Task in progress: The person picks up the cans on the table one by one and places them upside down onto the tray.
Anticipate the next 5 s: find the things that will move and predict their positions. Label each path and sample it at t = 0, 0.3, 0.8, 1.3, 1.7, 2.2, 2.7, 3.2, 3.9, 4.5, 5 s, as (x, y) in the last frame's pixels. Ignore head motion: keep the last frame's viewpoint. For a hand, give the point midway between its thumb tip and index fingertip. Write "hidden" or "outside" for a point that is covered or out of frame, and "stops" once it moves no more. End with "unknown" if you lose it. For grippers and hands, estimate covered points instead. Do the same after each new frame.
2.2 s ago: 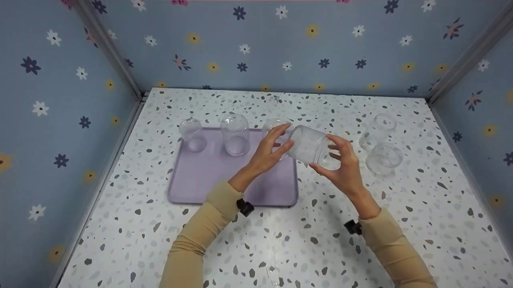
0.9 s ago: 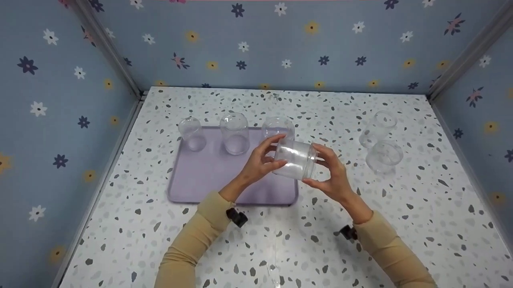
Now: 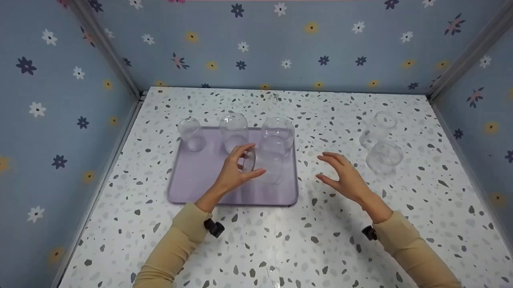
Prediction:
medium clear plastic jar: (265, 165) (249, 167) (229, 170) (211, 171) (198, 171) (187, 174) (183, 175) stops
short wide clear plastic jar: (384, 157) (384, 157) (384, 157) (384, 157) (384, 157) (384, 157) (384, 157) (384, 157) (382, 157) (380, 158) (374, 163)
left hand: (254, 154) (242, 156) (223, 157) (205, 158) (194, 157) (187, 160) stops
right hand: (313, 163) (324, 161) (344, 157) (365, 152) (372, 149) (376, 147) (377, 146) (375, 145) (375, 145) (375, 146) (370, 150)

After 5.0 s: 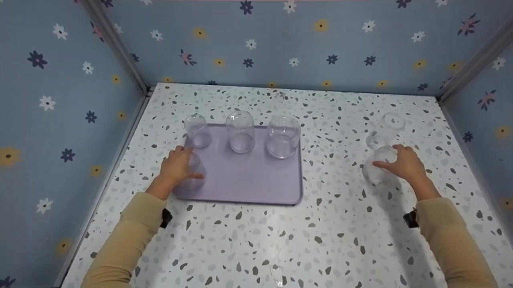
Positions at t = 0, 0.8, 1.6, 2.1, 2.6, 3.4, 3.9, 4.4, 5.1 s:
short wide clear plastic jar: (382, 164) (361, 163) (340, 163) (330, 166) (321, 167) (304, 168) (295, 172) (293, 172) (258, 174)
left hand: (193, 158) (204, 150) (227, 148) (243, 148) (260, 152) (280, 161) (281, 164) (281, 164) (257, 164)
right hand: (377, 151) (357, 151) (340, 156) (332, 158) (323, 158) (307, 159) (297, 162) (298, 161) (326, 153)

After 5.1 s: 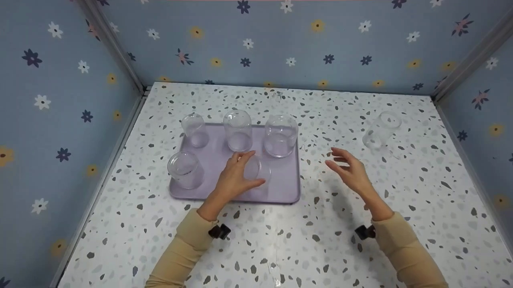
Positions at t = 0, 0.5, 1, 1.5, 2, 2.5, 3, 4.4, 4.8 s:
short wide clear plastic jar: (256, 173) (240, 173) (238, 174) stops
left hand: (255, 163) (243, 162) (241, 164) (241, 168) stops
right hand: (323, 152) (346, 139) (362, 122) (372, 110) (376, 107) (380, 109) (377, 111) stops

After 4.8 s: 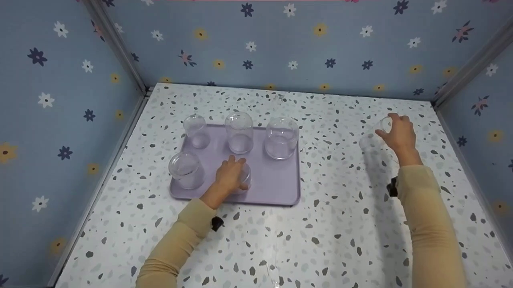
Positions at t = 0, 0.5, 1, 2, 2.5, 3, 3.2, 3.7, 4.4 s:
tall narrow clear plastic jar: (379, 134) (371, 130) (365, 131) (345, 140) (325, 147) (311, 152) (305, 154) (296, 162) (296, 166)
left hand: (240, 171) (241, 170) (242, 169) (250, 160) (260, 154) (270, 154) (272, 153) (274, 156) (274, 157)
right hand: (377, 119) (371, 116) (367, 119) (349, 131) (333, 139) (322, 145) (317, 146) (310, 153) (309, 156)

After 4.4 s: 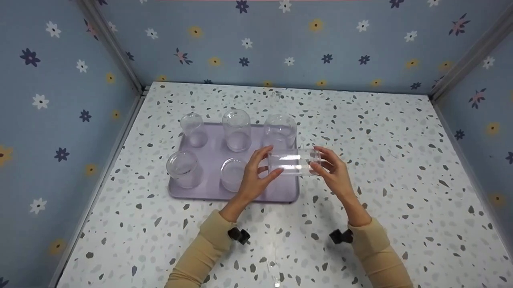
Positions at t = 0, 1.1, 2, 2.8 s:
tall narrow clear plastic jar: (293, 162) (285, 166) (278, 167) (277, 164)
left hand: (271, 154) (273, 158) (278, 158) (285, 161)
right hand: (307, 152) (311, 156) (318, 159) (332, 146)

